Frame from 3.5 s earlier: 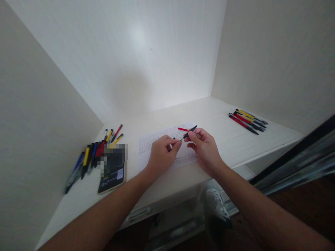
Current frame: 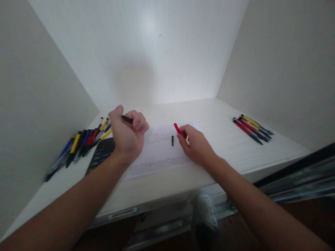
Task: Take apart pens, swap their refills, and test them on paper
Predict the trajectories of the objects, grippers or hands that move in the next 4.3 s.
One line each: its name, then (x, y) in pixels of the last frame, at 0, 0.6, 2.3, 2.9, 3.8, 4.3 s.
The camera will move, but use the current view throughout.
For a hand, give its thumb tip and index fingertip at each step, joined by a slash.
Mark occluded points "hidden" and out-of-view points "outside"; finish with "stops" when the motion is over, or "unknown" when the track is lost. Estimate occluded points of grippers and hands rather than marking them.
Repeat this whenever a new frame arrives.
black pen grip section: (127, 119) (155, 112) (146, 120) (148, 119) (151, 119) (152, 118)
red pen barrel: (177, 129) (170, 120) (188, 114) (175, 111) stops
left hand: (125, 102)/(135, 128) (157, 122)/(155, 122) (157, 114)/(154, 120) (157, 116)/(154, 120) (162, 115)/(158, 118) (161, 115)/(159, 117)
right hand: (181, 136)/(180, 138) (170, 124)/(170, 123) (186, 116)/(186, 118) (177, 113)/(177, 114) (166, 117)/(165, 118) (167, 117)/(165, 119)

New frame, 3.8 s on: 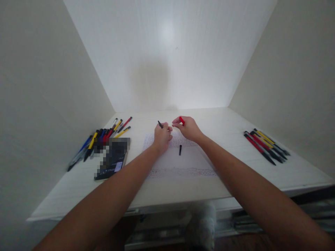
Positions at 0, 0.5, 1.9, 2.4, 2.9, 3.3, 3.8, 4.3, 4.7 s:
black pen grip section: (160, 125) (161, 124) (163, 124) (163, 124) (163, 122) (170, 124) (173, 124) stops
left hand: (170, 122)/(167, 125) (169, 122)/(168, 124) (174, 120)/(172, 125) (175, 119)/(172, 125) (174, 121)/(173, 123) (178, 125)/(176, 130) (177, 125)/(177, 128) stops

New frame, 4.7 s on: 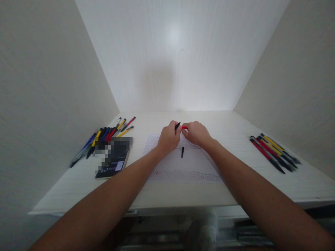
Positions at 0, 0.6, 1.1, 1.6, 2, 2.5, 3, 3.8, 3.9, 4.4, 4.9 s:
black pen grip section: (177, 126) (158, 117) (156, 119) (162, 124) (164, 122) (166, 121) (166, 123) (171, 121) stops
red pen barrel: (185, 128) (183, 127) (178, 133) (175, 133) (177, 128) (181, 125) (184, 124) (184, 123) (184, 123) (177, 122) (182, 122)
left hand: (180, 126)/(181, 128) (164, 112)/(168, 120) (148, 108)/(158, 123) (153, 112)/(163, 123) (167, 119)/(171, 120) (171, 119)/(169, 122) (173, 120)/(169, 123) (168, 117)/(170, 120) stops
right hand: (182, 129)/(183, 130) (175, 131)/(177, 137) (174, 135)/(177, 141) (172, 135)/(174, 140) (173, 128)/(176, 132) (178, 127)/(179, 129) (180, 125)/(180, 126) (181, 123)/(180, 123) (181, 123)/(180, 123) (182, 121)/(179, 125) (179, 122)/(179, 123)

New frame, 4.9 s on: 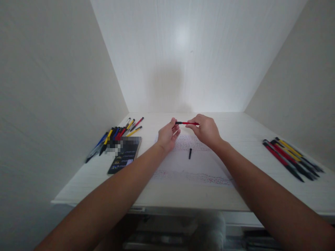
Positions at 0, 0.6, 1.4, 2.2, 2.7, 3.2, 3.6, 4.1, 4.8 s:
black pen grip section: (178, 123) (178, 124) (181, 124) (182, 124) (182, 124) (184, 124) (190, 115) (205, 110) (209, 113)
red pen barrel: (190, 123) (185, 127) (187, 129) (188, 127) (188, 127) (189, 128) (196, 128) (197, 125) (196, 122)
small black pen end cap: (190, 153) (190, 153) (190, 153) (190, 153) (190, 153) (190, 153) (190, 153) (190, 147) (189, 127)
left hand: (175, 119)/(176, 121) (175, 121)/(175, 121) (179, 120)/(179, 121) (180, 120)/(181, 121) (181, 119)/(181, 121) (182, 118)/(184, 120) (190, 128)/(183, 127) (188, 152)/(192, 151) (193, 127)/(186, 128)
right hand: (187, 124)/(187, 124) (184, 127)/(187, 131) (186, 127)/(187, 135) (185, 128)/(186, 131) (184, 127)/(186, 131) (186, 128)/(188, 136) (190, 122)/(189, 126) (196, 115)/(198, 122) (199, 115)/(201, 120)

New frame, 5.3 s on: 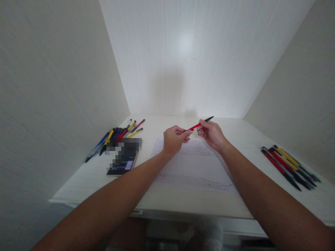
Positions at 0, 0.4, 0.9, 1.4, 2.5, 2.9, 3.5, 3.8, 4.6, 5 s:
black pen grip section: (209, 119) (206, 119) (207, 118) (196, 116) (207, 148) (201, 152) (203, 156) stops
red pen barrel: (196, 126) (194, 129) (195, 129) (194, 128) (232, 146) (224, 149) (224, 153) stops
small black pen end cap: (187, 130) (187, 133) (188, 136) hidden (251, 146) (240, 148) (241, 151) stops
left hand: (193, 130)/(186, 133) (195, 133)/(188, 135) (194, 135)/(191, 137) (193, 137)/(192, 141) (209, 223)/(204, 178) (201, 202)/(206, 188) (200, 202)/(205, 190) (200, 206)/(205, 190) stops
right hand: (199, 120)/(200, 126) (197, 121)/(199, 127) (197, 122)/(199, 126) (198, 122)/(196, 117) (208, 143)/(208, 147) (199, 150)/(202, 153) (201, 155)/(204, 159) stops

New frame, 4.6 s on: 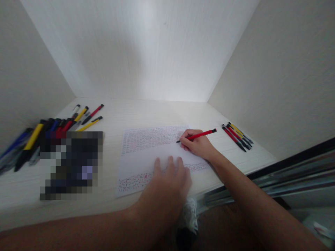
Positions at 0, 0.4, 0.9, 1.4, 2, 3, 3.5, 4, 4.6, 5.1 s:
black pen grip section: (182, 140) (182, 140) (182, 140) (183, 140) (183, 141) (190, 132) (189, 148) (178, 172) (177, 172) (186, 169)
red pen barrel: (200, 135) (201, 134) (201, 134) (201, 134) (201, 134) (212, 131) (218, 147) (203, 163) (201, 164) (217, 159)
small black pen end cap: (214, 130) (215, 130) (214, 130) (215, 130) (214, 130) (228, 131) (239, 147) (222, 157) (221, 158) (239, 154)
left hand: (184, 190)/(187, 172) (183, 189)/(187, 172) (185, 190)/(187, 172) (185, 191)/(187, 172) (186, 192)/(187, 171) (185, 191)/(186, 170) (193, 220)/(201, 197) (191, 217)/(199, 196) (190, 215)/(197, 196) (192, 214)/(197, 194)
right hand: (180, 139)/(182, 144) (181, 139)/(182, 144) (181, 139)/(182, 144) (182, 139)/(183, 143) (182, 139)/(183, 144) (189, 130)/(190, 135) (188, 145)/(190, 149) (175, 172)/(175, 176) (176, 171)/(176, 176) (186, 156)/(184, 167)

